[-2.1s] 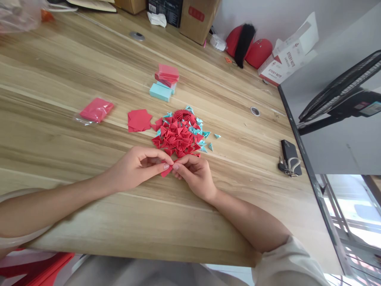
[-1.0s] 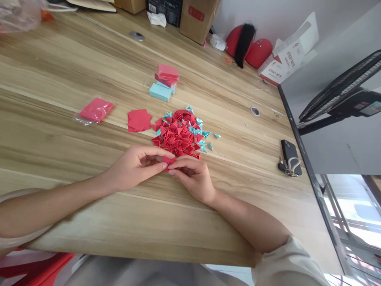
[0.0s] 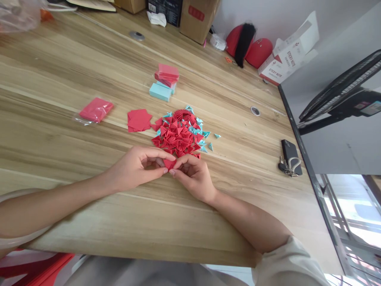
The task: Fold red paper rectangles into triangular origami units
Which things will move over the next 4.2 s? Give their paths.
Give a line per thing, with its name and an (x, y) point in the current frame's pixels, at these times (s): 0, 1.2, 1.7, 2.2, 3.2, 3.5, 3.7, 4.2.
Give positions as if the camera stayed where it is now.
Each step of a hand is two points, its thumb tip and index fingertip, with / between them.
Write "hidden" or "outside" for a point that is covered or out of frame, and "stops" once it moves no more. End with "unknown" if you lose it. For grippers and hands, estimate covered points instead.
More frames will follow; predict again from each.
left hand: (170, 171)/(175, 162) (170, 168)/(175, 162) (169, 169)/(175, 162) (170, 171)/(170, 170) (173, 167)/(172, 169) (172, 166)/(169, 173) (173, 166)/(169, 173) (173, 165)/(170, 168)

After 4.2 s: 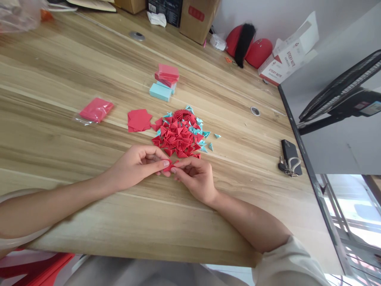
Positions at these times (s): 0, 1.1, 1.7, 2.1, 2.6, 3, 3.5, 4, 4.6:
red paper piece: (168, 167) (167, 166) (165, 160) (167, 161) (167, 164) (168, 163) (169, 161) (170, 171) (170, 169)
left hand: (173, 165)/(171, 168) (173, 165)/(173, 162) (171, 162)/(170, 155) (170, 161)/(170, 156) (171, 165)/(172, 159) (172, 163)/(171, 158) (174, 168)/(172, 158) (173, 174)/(168, 172) (170, 170)/(168, 171)
right hand: (170, 171)/(173, 171) (175, 174)/(162, 175) (178, 170)/(165, 167) (173, 165)/(171, 171) (170, 171)/(172, 174) (173, 165)/(174, 174) (171, 169)/(175, 176) (170, 169)/(175, 172) (169, 171)/(175, 172)

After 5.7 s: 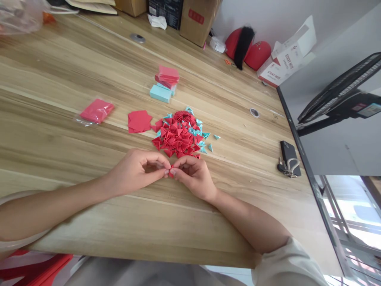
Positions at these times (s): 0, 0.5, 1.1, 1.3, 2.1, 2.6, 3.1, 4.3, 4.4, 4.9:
left hand: (168, 172)/(170, 174) (171, 169)/(171, 173) (171, 164)/(172, 164) (172, 170)/(174, 167) (168, 171)/(169, 173) (168, 173)/(164, 181) unknown
right hand: (167, 174)/(173, 173) (166, 173)/(172, 173) (173, 165)/(176, 170) (174, 165)/(178, 172) (172, 168)/(175, 173) (172, 168)/(177, 175) (167, 175)/(173, 174) (175, 163)/(177, 170) (175, 164)/(177, 170) (170, 169)/(173, 173)

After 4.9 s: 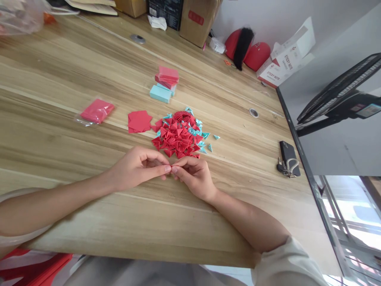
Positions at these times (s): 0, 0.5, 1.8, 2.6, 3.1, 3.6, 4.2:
left hand: (172, 171)/(172, 174) (170, 172)/(171, 175) (170, 170)/(173, 170) (168, 167)/(171, 169) (170, 167)/(169, 170) (167, 165)/(168, 168) (166, 165)/(169, 170)

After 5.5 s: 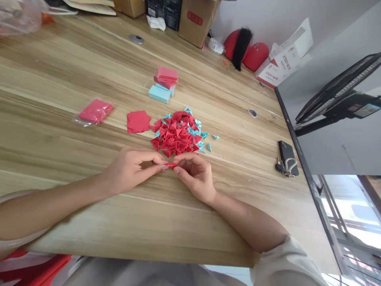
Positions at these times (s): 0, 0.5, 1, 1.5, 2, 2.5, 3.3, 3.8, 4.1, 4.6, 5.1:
red paper sheet: (139, 122) (139, 122) (139, 122) (139, 122) (139, 122) (140, 123) (132, 115) (169, 159) (174, 166) (166, 166) (167, 164)
left hand: (166, 165)/(165, 170) (167, 168)/(167, 172) (167, 173)/(165, 179) (167, 173)/(166, 176) (169, 166)/(167, 159) (145, 132)/(145, 118) (125, 110)/(129, 111) (163, 150)/(163, 147) (168, 164)/(167, 159) (168, 163)/(166, 166) (167, 162)/(165, 156)
right hand: (173, 168)/(172, 163) (169, 172)/(169, 172) (168, 179)/(169, 176) (169, 176)/(169, 177) (179, 162)/(182, 152) (194, 153)/(195, 146) (191, 154)/(188, 153) (175, 166)/(174, 159) (178, 165)/(180, 168) (176, 166)/(171, 165) (167, 177)/(171, 168)

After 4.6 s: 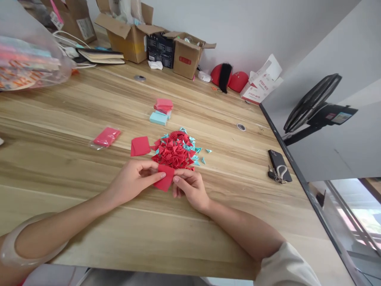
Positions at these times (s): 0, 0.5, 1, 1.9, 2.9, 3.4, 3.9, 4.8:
left hand: (167, 174)/(165, 178) (166, 174)/(164, 169) (166, 178)/(166, 175) (168, 178)/(169, 173) (169, 178)/(171, 172) (168, 179)/(170, 175) (168, 177)/(170, 174) (164, 173)/(166, 162)
right hand: (173, 177)/(169, 177) (166, 186)/(169, 179) (164, 186)/(168, 182) (173, 172)/(172, 179) (174, 171)/(174, 181) (174, 171)/(174, 182) (169, 176)/(171, 184) (170, 174)/(172, 179)

